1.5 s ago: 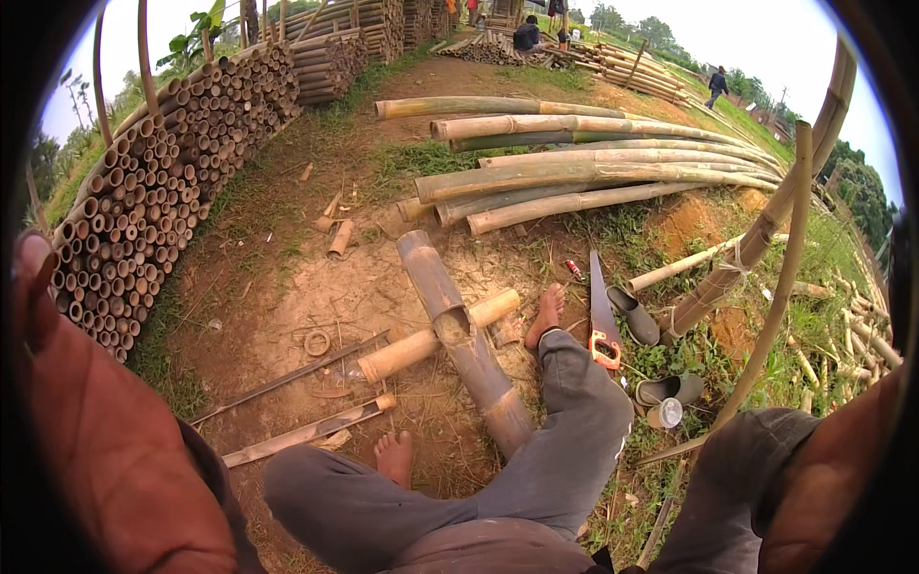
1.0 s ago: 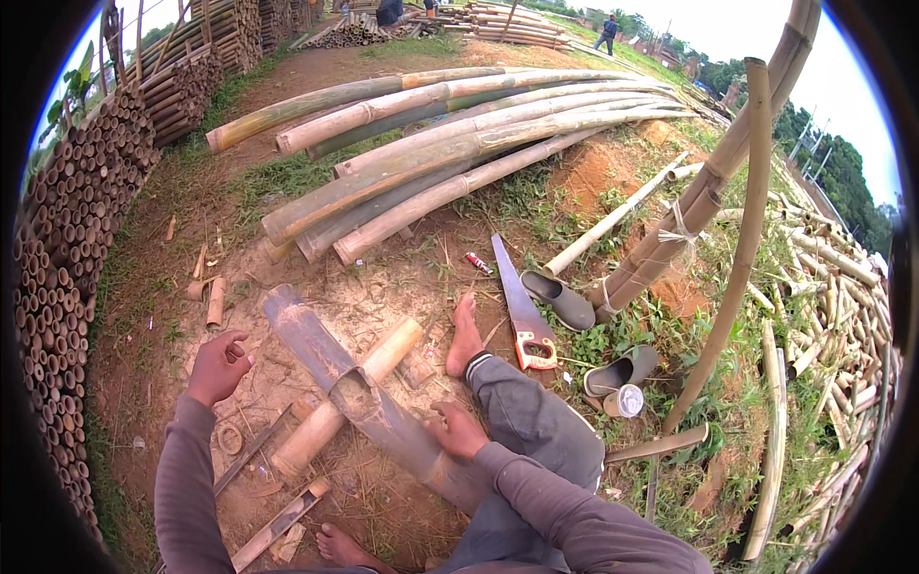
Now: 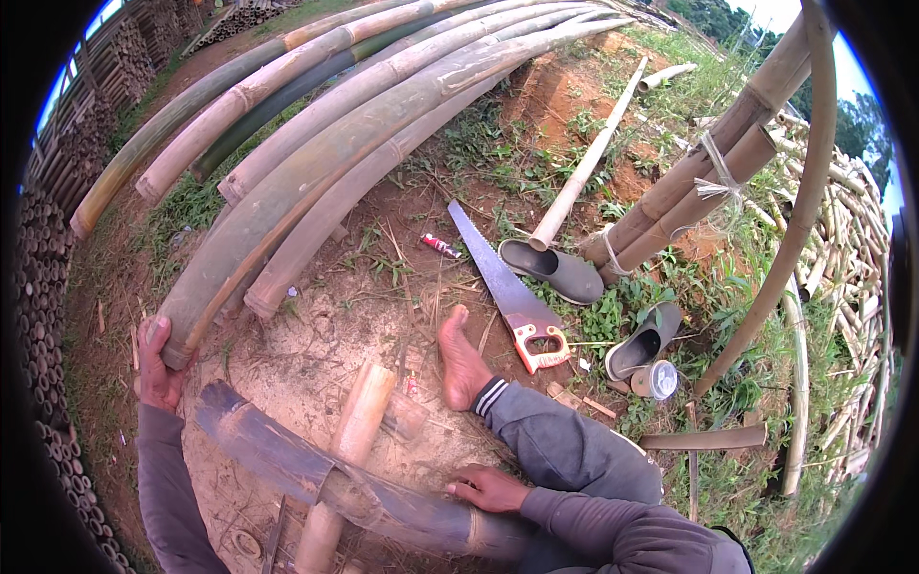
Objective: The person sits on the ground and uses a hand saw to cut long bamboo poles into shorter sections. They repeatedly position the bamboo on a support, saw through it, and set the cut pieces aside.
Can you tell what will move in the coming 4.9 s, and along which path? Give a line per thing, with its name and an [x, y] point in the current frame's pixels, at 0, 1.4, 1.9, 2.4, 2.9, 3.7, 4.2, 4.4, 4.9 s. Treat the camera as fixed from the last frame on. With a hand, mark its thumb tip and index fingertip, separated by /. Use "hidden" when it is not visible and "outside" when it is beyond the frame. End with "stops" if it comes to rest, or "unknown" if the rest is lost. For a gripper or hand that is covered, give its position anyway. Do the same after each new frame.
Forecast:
long green bamboo pole: [370, 126] [598, 380] [455, 438] outside outside [341, 511] [302, 569] [307, 563] [301, 571]
thin bamboo measuring strip: [273, 538] [273, 538] [273, 538] [273, 538] [273, 538] [273, 538] [273, 538] [273, 538] [310, 480]
left hand: [157, 313]/[166, 304] outside/[259, 484] outside outside/[218, 550] outside unknown
right hand: [449, 489]/[449, 478] [345, 541]/[326, 496] [578, 287]/[527, 306] [344, 570]/[320, 528] [561, 361]/[539, 363] [329, 567]/[331, 557] [355, 526]/[320, 514] [355, 521]/[310, 492] [351, 528]/[312, 491]

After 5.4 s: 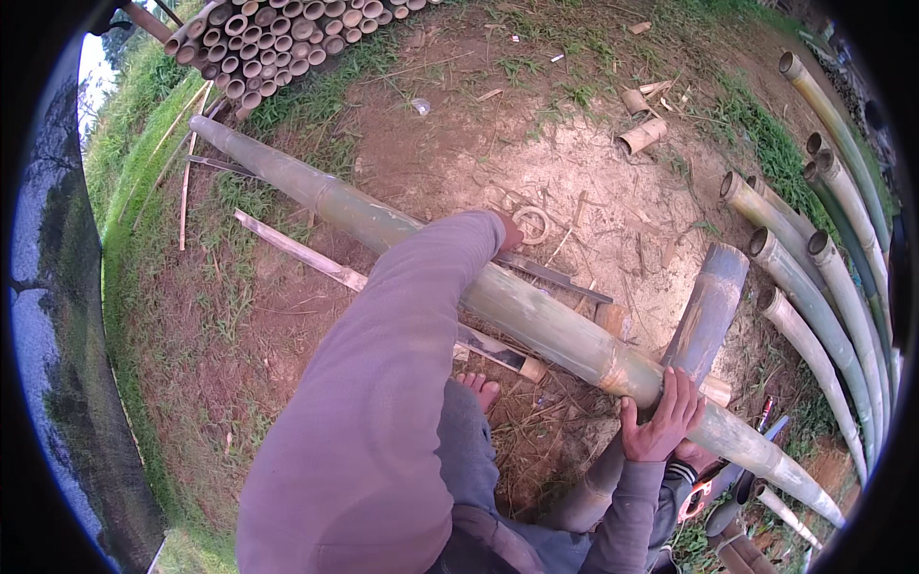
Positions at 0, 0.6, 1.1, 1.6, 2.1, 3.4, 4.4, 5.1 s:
long green bamboo pole: [615, 366] [614, 367] [596, 366] [596, 366] [549, 342] [558, 354] [598, 372] [581, 365]
thin bamboo measuring strip: [517, 261] [417, 187] [398, 152] [330, 177] [227, 200] [195, 227] [218, 244] [199, 238]
left hand: [496, 251]/[505, 242] [538, 237]/[545, 222] [621, 253]/[632, 244] [571, 280]/[576, 274] [494, 285]/[490, 268] [417, 259]/[410, 246] [434, 287]/[439, 255] [403, 269]/[415, 241]
right hand: [625, 399]/[674, 370] [640, 390]/[680, 361] [674, 293]/[696, 268] [642, 332]/[653, 316] [555, 324]/[566, 311] [468, 292]/[486, 287] [509, 321]/[516, 288] [473, 311]/[481, 281]

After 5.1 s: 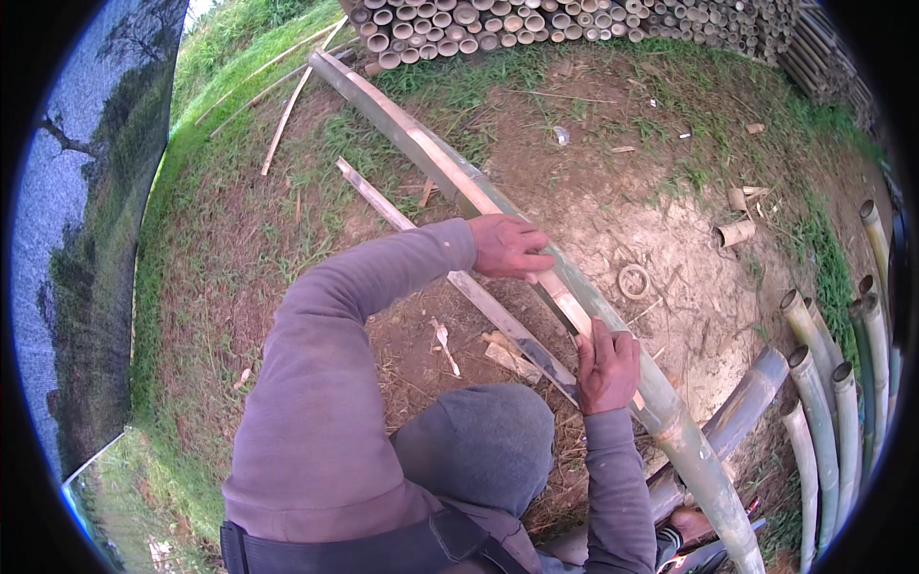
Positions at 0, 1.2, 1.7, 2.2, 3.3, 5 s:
long green bamboo pole: [662, 413] [668, 420] [669, 419] [672, 419] [667, 416] [705, 479]
thin bamboo measuring strip: [467, 189] [466, 194] [505, 221] [529, 232] [534, 227] [542, 289]
left hand: [525, 283]/[547, 263] [525, 285]/[544, 264] [540, 302]/[569, 268] [527, 208]/[507, 159] [558, 281]/[565, 296] [502, 232]/[502, 235]
right hand: [579, 343]/[596, 319] [583, 343]/[599, 322] [597, 346]/[605, 336] [603, 347]/[611, 328] [687, 443]/[702, 428] [653, 445]/[673, 433]

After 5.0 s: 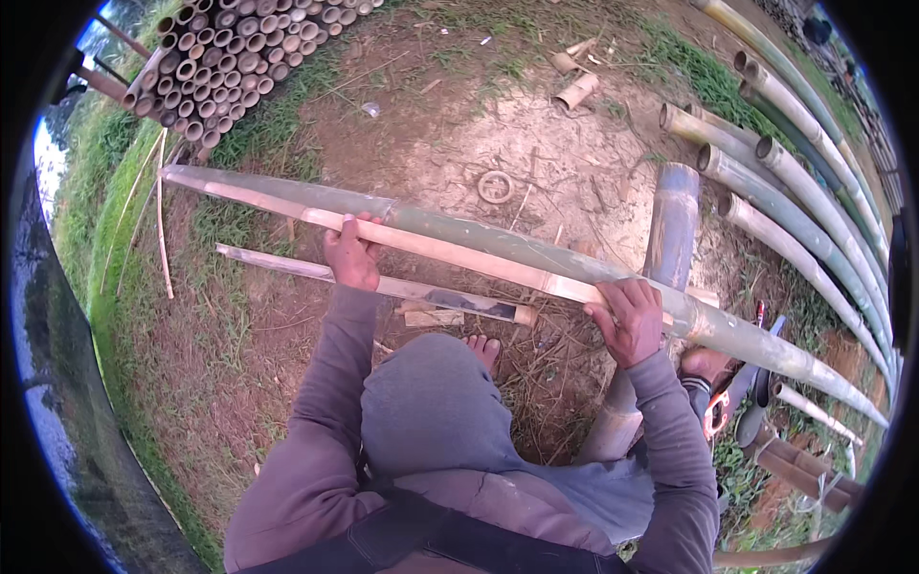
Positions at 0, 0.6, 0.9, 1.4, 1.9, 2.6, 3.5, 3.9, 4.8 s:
thin bamboo measuring strip: [395, 238] [467, 240] [493, 249] [476, 231] [469, 241] [498, 245] stops
hand saw with orange handle: [741, 385] [741, 385] [741, 385] [733, 381] [728, 416] [591, 473] [578, 461] [577, 466] [583, 468]
left hand: [347, 215]/[350, 217] [522, 285]/[552, 226] [524, 278]/[551, 229] [516, 275]/[538, 225] [529, 278]/[552, 233] [549, 264]/[562, 221] stops
right hand: [590, 310]/[602, 288] [581, 288]/[593, 267] [570, 288]/[585, 263] [692, 419]/[704, 414] [709, 438]/[717, 444] [549, 547]/[568, 546] [542, 530]/[558, 532] [542, 532]/[554, 534] [546, 537]/[558, 539]

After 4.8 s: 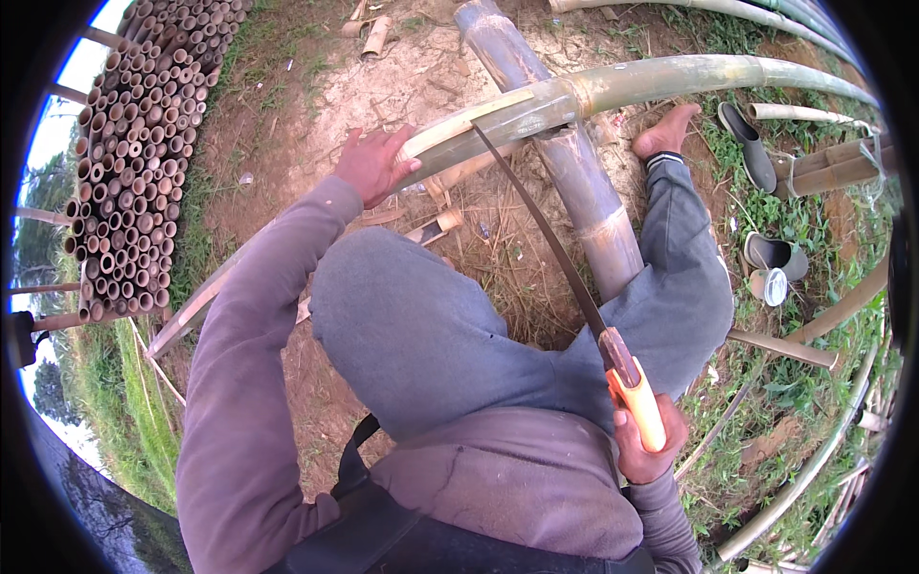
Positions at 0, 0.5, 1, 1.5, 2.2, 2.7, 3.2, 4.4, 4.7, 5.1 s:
thin bamboo measuring strip: [356, 182] [315, 292] [242, 331] stops
hand saw with orange handle: [587, 306] [647, 233] [520, 185] [516, 190] [522, 189] [501, 145] [759, 173] [715, 202] stops
short bamboo seat block: [534, 350] [534, 350] [534, 350] [534, 350] [534, 350] [534, 350] [534, 350] hidden hidden [554, 378]
left hand: [418, 162]/[410, 125] [435, 243]/[426, 201] [467, 130]/[438, 129] [473, 130]/[436, 135] [473, 130]/[438, 135] [472, 131]/[439, 136] [340, 218]/[302, 189] [390, 240]/[371, 221] [449, 265]/[436, 250] [452, 267]/[456, 282]
right hand: [611, 411]/[630, 406] [684, 367]/[678, 355] [539, 280]/[558, 268] [535, 286]/[553, 276] [538, 273]/[552, 266] [531, 236]/[541, 235] [743, 224]/[760, 215] [731, 345]/[743, 328] [555, 342]/[548, 333] [559, 381]/[528, 374]

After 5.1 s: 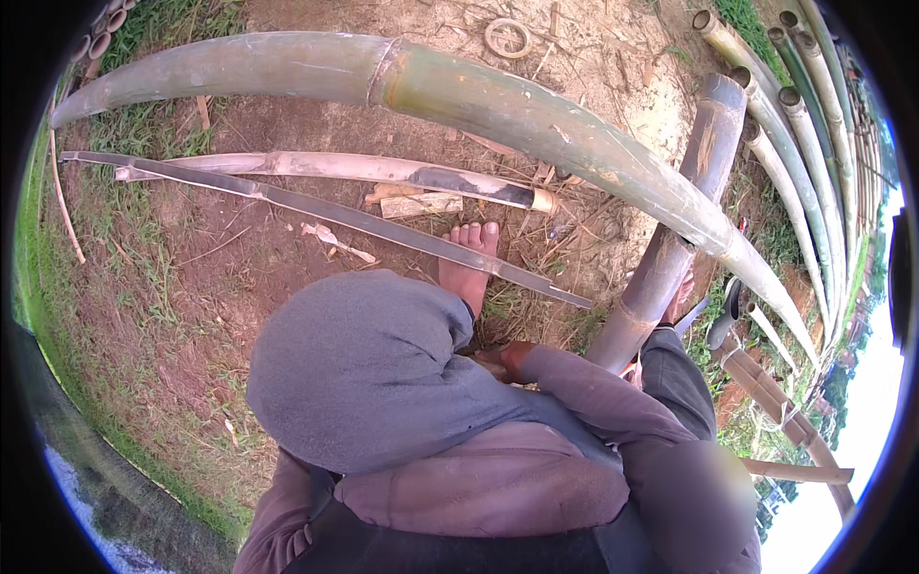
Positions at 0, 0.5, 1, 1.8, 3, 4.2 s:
long green bamboo pole: [668, 197] [668, 197] [668, 197] [668, 197] [695, 202] [705, 215]
hand saw with orange handle: [685, 323] [685, 323] [685, 323] [655, 322] [703, 307] [692, 298]
short bamboo seat block: [488, 366] [478, 415] [471, 400] hidden hidden hidden
left hand: [489, 228]/[478, 241] [476, 212]/[480, 230] [475, 210]/[480, 210] [275, 217]/[280, 204] [481, 129]/[499, 65] [571, 164]/[620, 105]
right hand: [500, 377]/[472, 352] [511, 436]/[492, 403] [481, 414]/[490, 406] [628, 358]/[621, 346] [651, 382]/[660, 376] [649, 383]/[678, 373]

